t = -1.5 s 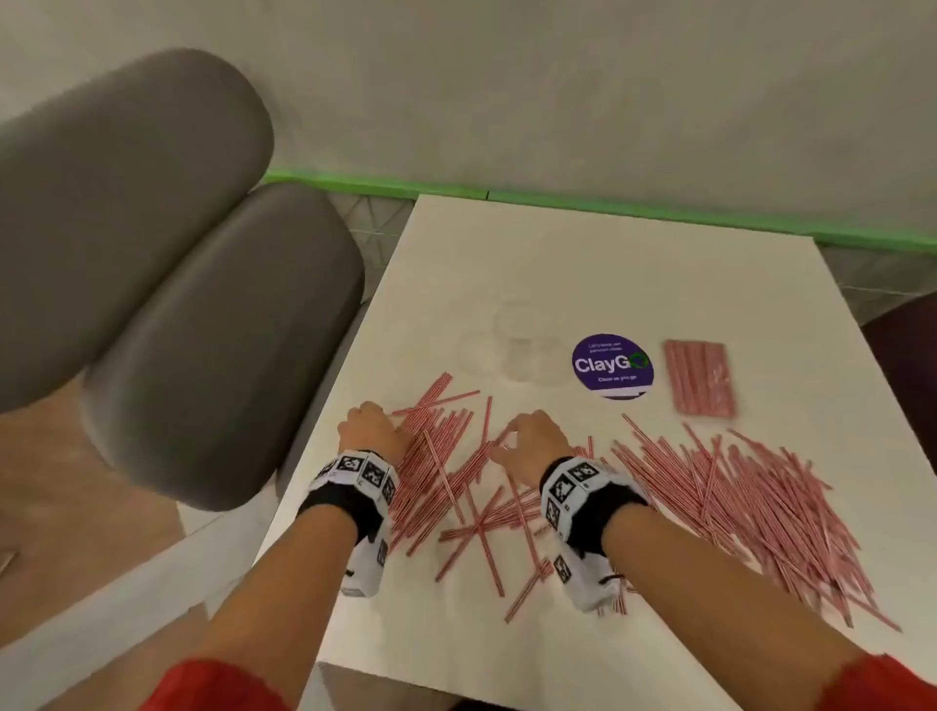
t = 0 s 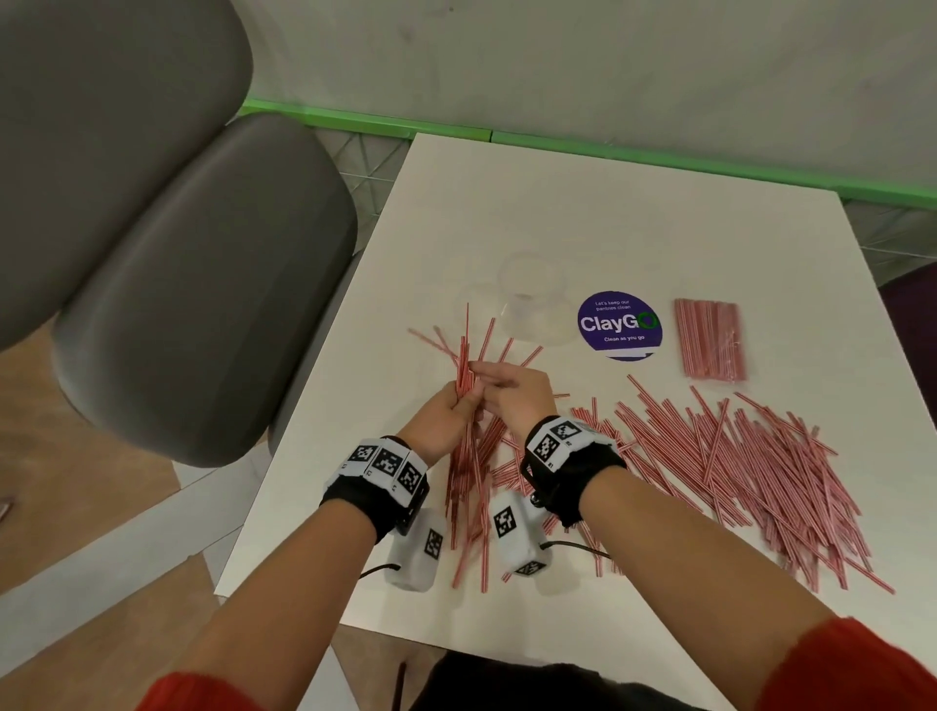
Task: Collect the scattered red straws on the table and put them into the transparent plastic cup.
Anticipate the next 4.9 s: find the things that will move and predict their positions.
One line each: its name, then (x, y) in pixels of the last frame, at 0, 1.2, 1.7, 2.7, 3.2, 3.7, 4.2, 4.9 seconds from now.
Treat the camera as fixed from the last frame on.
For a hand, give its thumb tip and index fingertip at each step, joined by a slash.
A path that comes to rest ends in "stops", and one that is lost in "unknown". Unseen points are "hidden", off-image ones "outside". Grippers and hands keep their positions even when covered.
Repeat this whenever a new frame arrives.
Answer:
bunch of red straws: (466, 399) (397, 323) (479, 349) (460, 334) (473, 342) (486, 336) (485, 327) (535, 316)
left hand: (483, 379)/(483, 403) (380, 284)/(393, 285) (493, 331)/(495, 342) (457, 299)/(469, 308) (479, 319)/(492, 324) (504, 329)/(516, 330) (449, 257)/(482, 286) (516, 347)/(517, 336)
right hand: (485, 394)/(470, 368) (505, 391)/(510, 430) (518, 311)/(492, 317) (512, 358)/(490, 392) (480, 375)/(469, 379) (484, 361)/(480, 381) (487, 368)/(481, 382) (527, 334)/(514, 352)

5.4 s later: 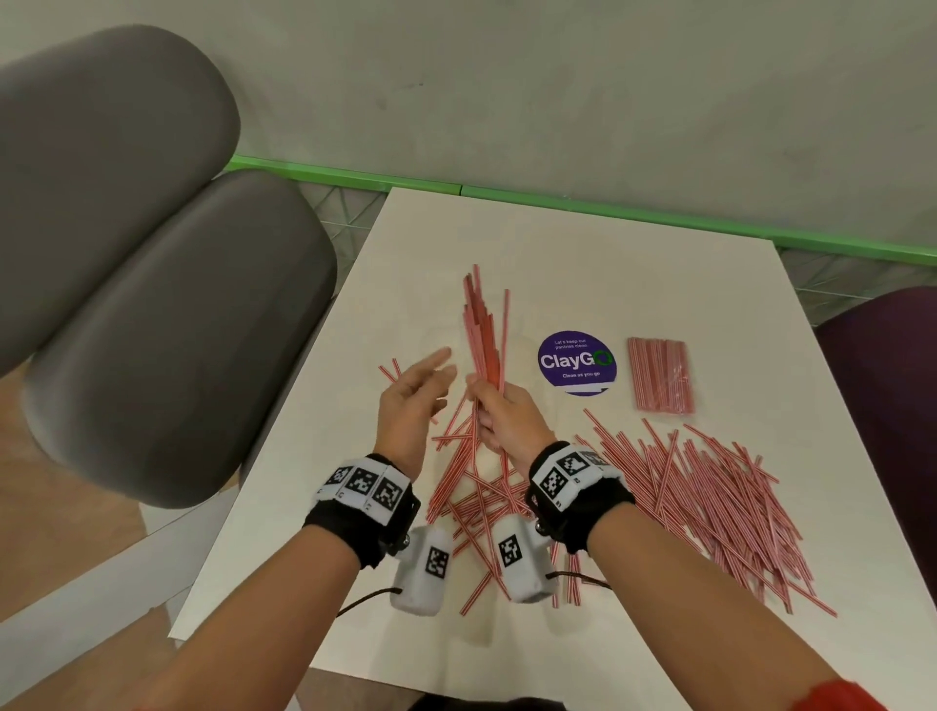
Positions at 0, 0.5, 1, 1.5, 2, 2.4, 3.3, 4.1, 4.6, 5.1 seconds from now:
bunch of red straws: (485, 356) (423, 384) (425, 379) (435, 386) (429, 369) (433, 347) (450, 271) (486, 320) stops
bunch of red straws: hidden hidden hidden hidden hidden hidden (457, 468) (457, 468) (457, 468) (461, 427)
left hand: (456, 370)/(453, 349) (418, 330)/(436, 359) (432, 344)/(446, 353) (445, 356)/(458, 361) (427, 321)/(432, 324) (400, 306)/(404, 280) (414, 204)/(413, 209) (425, 285)/(418, 277) (426, 410)/(416, 391) (482, 433)/(458, 402)
right hand: (469, 377)/(467, 402) (443, 398)/(442, 433) (455, 377)/(435, 419) (448, 389)/(434, 426) (449, 388)/(448, 422) (450, 358)/(443, 390) (513, 308)/(523, 300) (542, 321)/(541, 334) (481, 403)/(477, 410) (490, 457)/(505, 427)

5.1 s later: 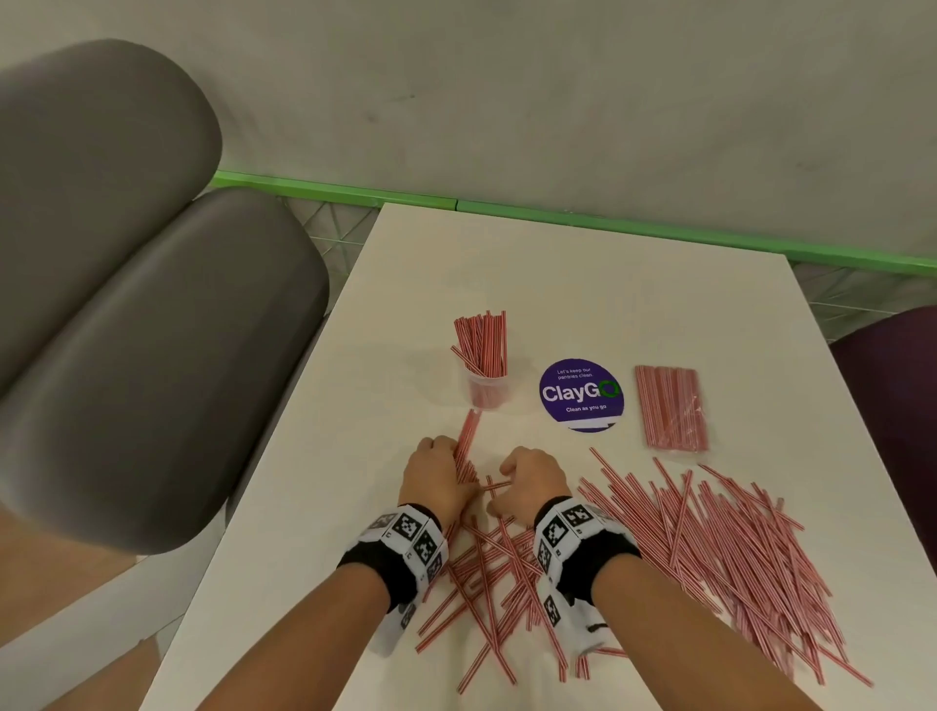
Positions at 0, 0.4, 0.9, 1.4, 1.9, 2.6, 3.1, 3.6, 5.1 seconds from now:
bunch of red straws: (457, 469) (457, 477) (450, 475) (464, 439) (412, 499) (497, 545) (506, 529) (503, 512) (475, 398)
left hand: (480, 478)/(454, 442) (450, 482)/(443, 462) (436, 486)/(442, 470) (478, 439)/(469, 453) (406, 525)/(414, 500) (467, 539)/(472, 506) (512, 513)/(498, 519) (519, 495)/(511, 516) (479, 363)/(482, 362)
right hand: (489, 506)/(504, 469) (503, 499)/(507, 464) (504, 476)/(504, 456) (477, 428)/(477, 417) (519, 529)/(556, 529) (510, 537)/(531, 547) (515, 519)/(517, 498) (520, 498)/(518, 474) (486, 440)/(497, 475)

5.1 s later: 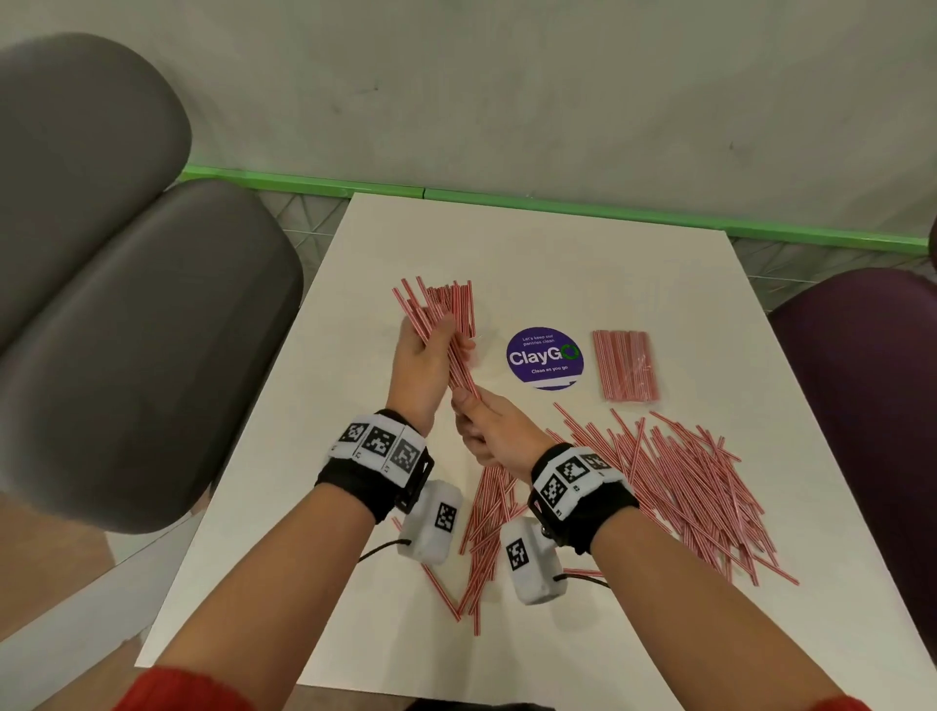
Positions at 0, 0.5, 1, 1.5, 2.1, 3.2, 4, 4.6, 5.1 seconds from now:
bunch of red straws: (444, 346) (438, 366) (443, 365) (442, 344) (426, 286) hidden hidden hidden hidden
bunch of red straws: (489, 520) (489, 520) (489, 520) (489, 520) (489, 520) (489, 520) (497, 506) (496, 469) (477, 435)
left hand: (446, 313)/(448, 314) (399, 302)/(420, 297) (384, 299)/(385, 284) (412, 298)/(410, 287) (393, 235)/(392, 237) (438, 504)/(406, 471) (497, 503)/(475, 493) (499, 461)/(498, 473) (485, 404)/(491, 416)
right hand: (455, 383)/(466, 412) (442, 394)/(449, 423) (477, 360)/(451, 377) (465, 340)/(457, 373) (479, 312)/(491, 312) (512, 454)/(530, 452) (513, 495)/(528, 485) (499, 490)/(493, 480) (504, 436)/(511, 446)

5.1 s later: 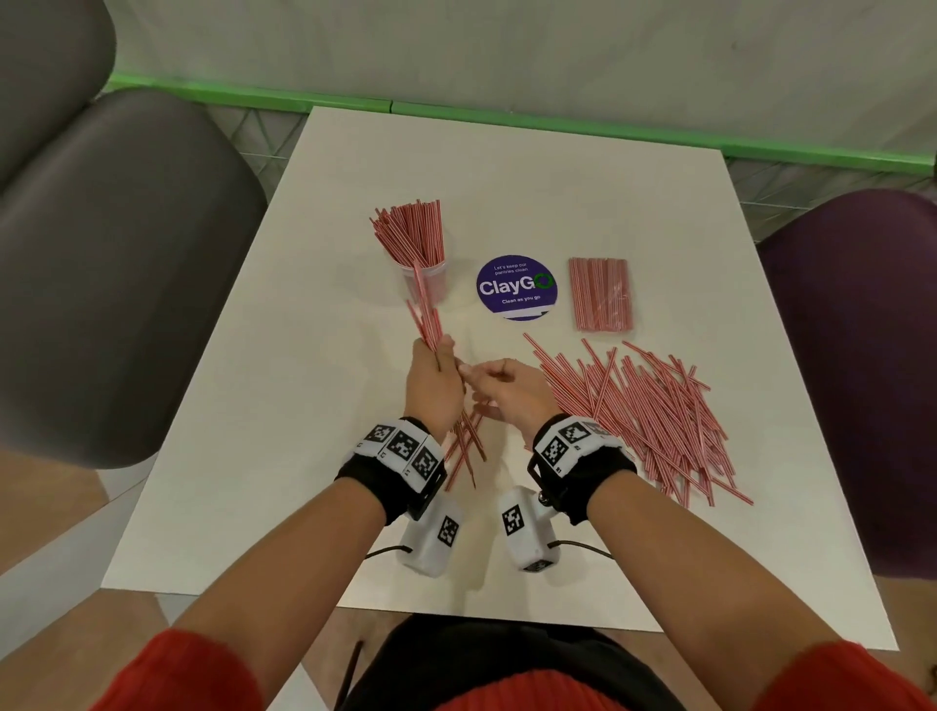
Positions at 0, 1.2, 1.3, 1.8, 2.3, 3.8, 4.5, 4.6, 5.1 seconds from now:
bunch of red straws: (441, 367) (423, 290) (420, 298) (425, 319) (428, 340) (409, 241) hidden hidden hidden
left hand: (443, 332)/(452, 345) (421, 267)/(419, 267) (389, 239)/(373, 232) (396, 265)/(410, 256) (403, 263)/(412, 259) (385, 176)/(383, 175) (413, 253)/(378, 225) (439, 309)/(413, 279) (484, 430)/(473, 400)
right hand: (464, 365)/(472, 375) (445, 328)/(451, 359) (444, 333)/(450, 364) (431, 317)/(429, 363) (424, 327)/(417, 364) (440, 274)/(433, 250) (469, 300)/(472, 265) (482, 324)/(487, 298) (541, 425)/(588, 375)

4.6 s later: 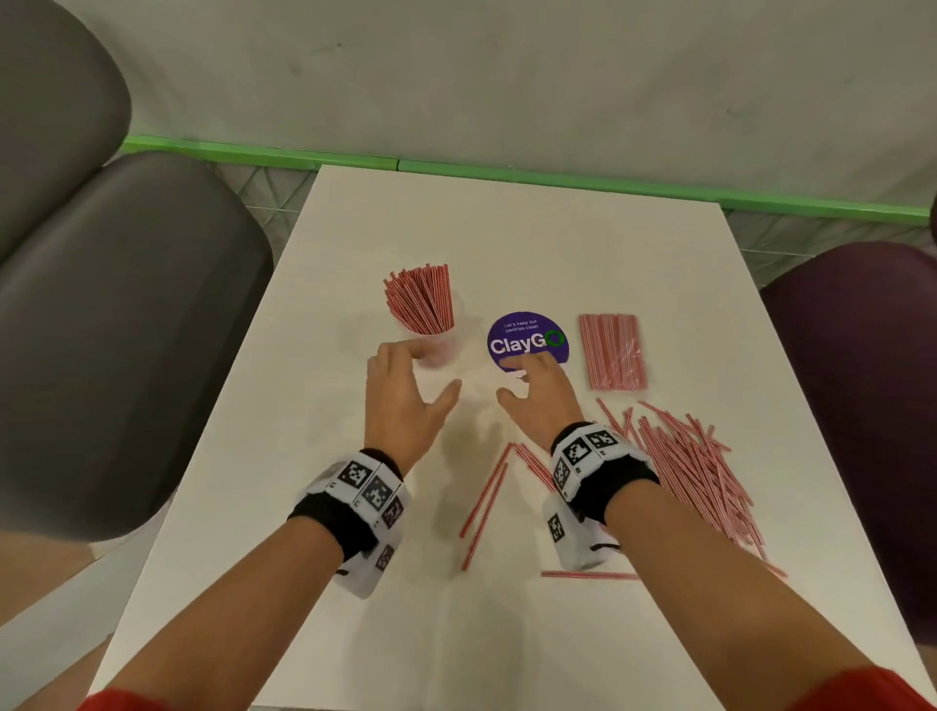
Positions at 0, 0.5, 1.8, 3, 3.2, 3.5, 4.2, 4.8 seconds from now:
bunch of red straws: hidden (568, 469) (541, 464) (498, 455) (498, 457) (518, 450) (537, 470) (574, 458)
left hand: (455, 378)/(428, 348) (501, 501)/(488, 466) (546, 433)/(540, 451) (509, 437)/(509, 453) (517, 434)/(509, 454) (529, 426)/(533, 451) (543, 445)/(551, 460) (591, 429)/(575, 450)
right hand: (497, 390)/(501, 361) (560, 494)/(606, 438) (556, 462)/(535, 450) (547, 479)/(558, 479) (543, 474)/(552, 494) (553, 467)/(555, 457) (615, 496)/(620, 494) (594, 468)/(586, 469)

